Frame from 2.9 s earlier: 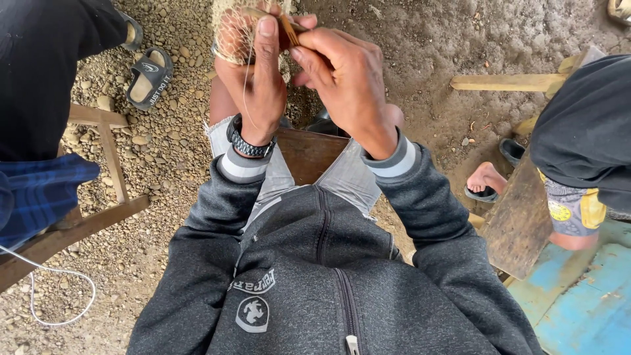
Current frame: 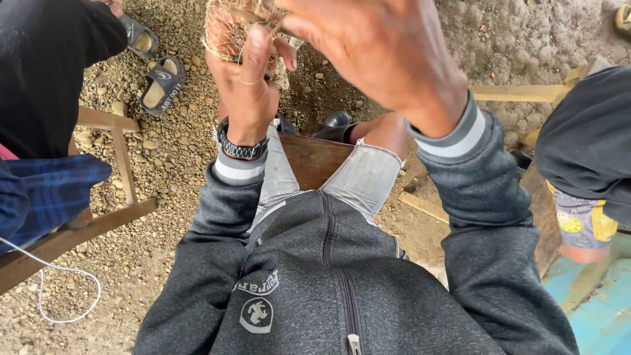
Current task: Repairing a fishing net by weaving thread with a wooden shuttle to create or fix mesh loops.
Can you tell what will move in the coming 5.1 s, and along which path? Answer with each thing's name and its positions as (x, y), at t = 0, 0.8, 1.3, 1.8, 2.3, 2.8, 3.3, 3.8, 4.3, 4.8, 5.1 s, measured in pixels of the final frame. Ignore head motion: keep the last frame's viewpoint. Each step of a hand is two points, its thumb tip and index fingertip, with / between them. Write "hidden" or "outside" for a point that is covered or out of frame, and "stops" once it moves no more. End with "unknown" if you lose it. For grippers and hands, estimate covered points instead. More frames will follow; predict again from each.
beige fishing net: (240, 30) (258, 32) (259, 31) (261, 34) (264, 36) (267, 44) (262, 46) (263, 48) (272, 48) (298, 62) (300, 35)
wooden netting shuttle: hidden hidden (360, 29) (341, 42) (343, 60) (346, 79) (446, 135) (420, 209) (406, 253) (330, 216) (358, 184)
thin wooden gauge stick: (246, 16) (274, 20) (268, 27) (284, 38) (289, 46) (299, 48) (294, 48) (291, 48) (301, 53) (322, 83) (325, 49)
left hand: (262, 30)/(256, 6) (272, 65)/(272, 19) (287, 34)/(288, 14) (278, 34)/(287, 38) (281, 44)/(286, 35) (294, 48)/(309, 47) (288, 47)/(300, 44) (286, 48)/(296, 38) (295, 51)/(305, 55) (315, 81)/(325, 79) (324, 43)/(332, 46)

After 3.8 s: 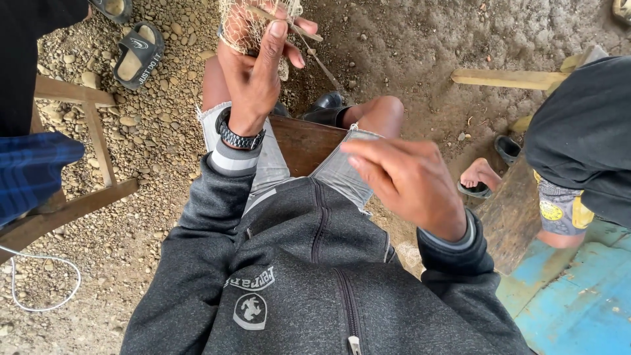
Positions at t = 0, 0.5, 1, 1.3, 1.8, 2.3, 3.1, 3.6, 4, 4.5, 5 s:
beige fishing net: (252, 22) (264, 22) (294, 40) (298, 9) (292, 13) hidden hidden hidden (315, 15) (332, 43) (277, 14)
wooden netting shuttle: (424, 213) (402, 251) (323, 208) (354, 177) (426, 105) (381, 82) (311, 96) (319, 117) (328, 140) (344, 182) (324, 178)
thin wooden gauge stick: (286, 24) (298, 30) (321, 66) (327, 27) (375, 62) (320, 138) (288, 142) (300, 149) stops
left hand: (279, 23)/(291, 12) (290, 28)/(301, 32) (312, 63)/(323, 61) (325, 20)/(333, 24) outside outside (201, 39)/(222, 49) unknown
right hand: (353, 160)/(344, 147) (362, 174)/(353, 154) (317, 187)/(301, 177) (355, 67)/(355, 55) (401, 87)/(382, 102) (334, 124)/(353, 124) (301, 132)/(305, 135) (360, 90)/(340, 93) (374, 57)/(324, 41) (398, 147)/(371, 147) (351, 125)/(326, 110)

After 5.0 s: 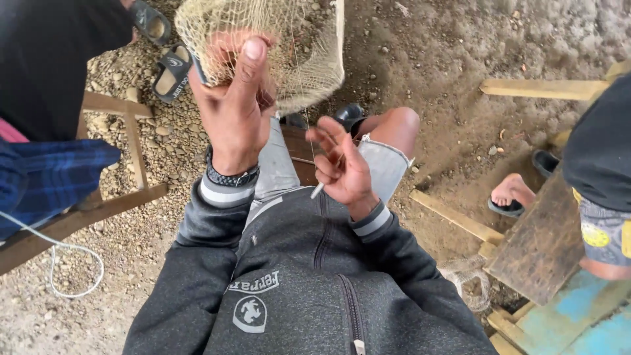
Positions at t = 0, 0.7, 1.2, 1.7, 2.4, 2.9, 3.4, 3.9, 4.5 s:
beige fishing net: (264, 41) (227, 46) (218, 46) (233, 44) (235, 43) (237, 42) (228, 56) (238, 62) (261, 46)
wooden netting shuttle: (318, 189) hidden hidden hidden (266, 89) (286, 146) (339, 183) hidden hidden
left hand: (254, 58)/(214, 58) (196, 14)/(205, 11) (205, 48)/(217, 70) (220, 50)/(241, 61) (230, 56)/(243, 69) (243, 72)/(236, 67) (226, 82)/(233, 81) (244, 103)/(244, 93) (282, 96)/(276, 106)
right hand: (344, 139)/(321, 125) (372, 136)/(331, 121) (257, 70)/(262, 69) (263, 76)/(265, 75) (267, 95)/(263, 73) (317, 218)/(319, 209) (323, 184)/(313, 166) (340, 233)/(315, 222) (416, 200)/(308, 179)

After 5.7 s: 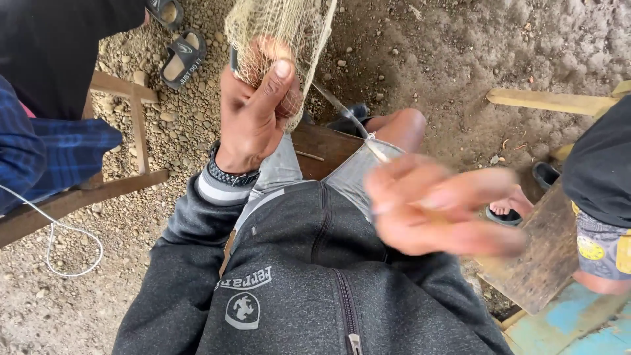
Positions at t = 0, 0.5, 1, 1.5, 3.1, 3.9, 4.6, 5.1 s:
beige fishing net: (279, 37) (273, 40) (286, 48) (274, 56) (275, 39) (301, 35) (295, 44) (313, 64)
wooden netting shuttle: (404, 177) (437, 179) (371, 240) hidden hidden (290, 96) (334, 198) (352, 242)
left hand: (287, 69)/(275, 104) (288, 69)/(262, 114) (295, 81)/(283, 106) (299, 105)/(280, 126) (277, 74)/(274, 68) (315, 88)/(316, 75) (316, 88)/(310, 102) (330, 98)/(303, 130)
right hand: (476, 246)/(437, 205) (403, 160)/(396, 155) (354, 215)/(341, 202) (368, 214)/(356, 208) (424, 19)/(423, 17) (304, 84)/(294, 68) (509, 169)/(468, 169) (347, 216)/(337, 205)

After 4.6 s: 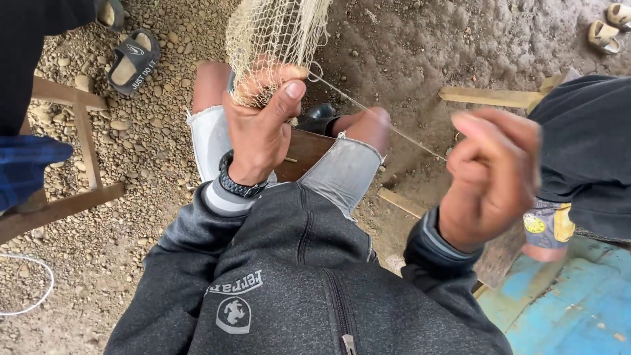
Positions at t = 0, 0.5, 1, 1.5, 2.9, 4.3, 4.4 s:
beige fishing net: (274, 39) (292, 60) (268, 46) (202, 62) (228, 57) (183, 20) (181, 14)
wooden netting shuttle: (320, 194) (337, 237) (341, 216) (346, 192) (338, 187) hidden hidden
left hand: (297, 84)/(291, 99) (310, 94)/(284, 128) (275, 67)/(282, 60) (201, 69)/(215, 55) (222, 45)/(247, 59) (152, 34)/(178, 46) (148, 27)/(179, 51)
right hand: (489, 153)/(449, 157) (330, 212)/(320, 201) (326, 193)/(314, 180) (327, 170)/(316, 156) (317, 172)/(307, 155) (300, 142)/(288, 127) (308, 136)/(294, 119)

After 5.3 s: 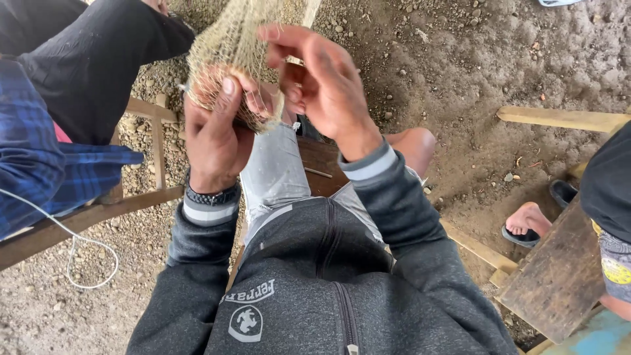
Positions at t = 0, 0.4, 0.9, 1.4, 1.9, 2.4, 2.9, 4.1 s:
beige fishing net: (242, 49) (270, 57) (272, 59) (267, 61) (269, 57) (269, 57) (279, 43) (221, 35)
left hand: (232, 82)/(243, 86) (257, 78)/(274, 91) (264, 81)/(280, 92) (264, 81)/(286, 93) (266, 81)/(281, 103) (268, 79)/(287, 87) (277, 59)/(287, 88) (217, 52)/(226, 47)
right hand: (313, 52)/(272, 42) (305, 65)/(301, 57) (308, 75)/(306, 70) (307, 72)/(304, 73) (309, 70)/(304, 71) (308, 71)/(305, 75) (321, 66)/(316, 68) (317, 130)/(319, 139)

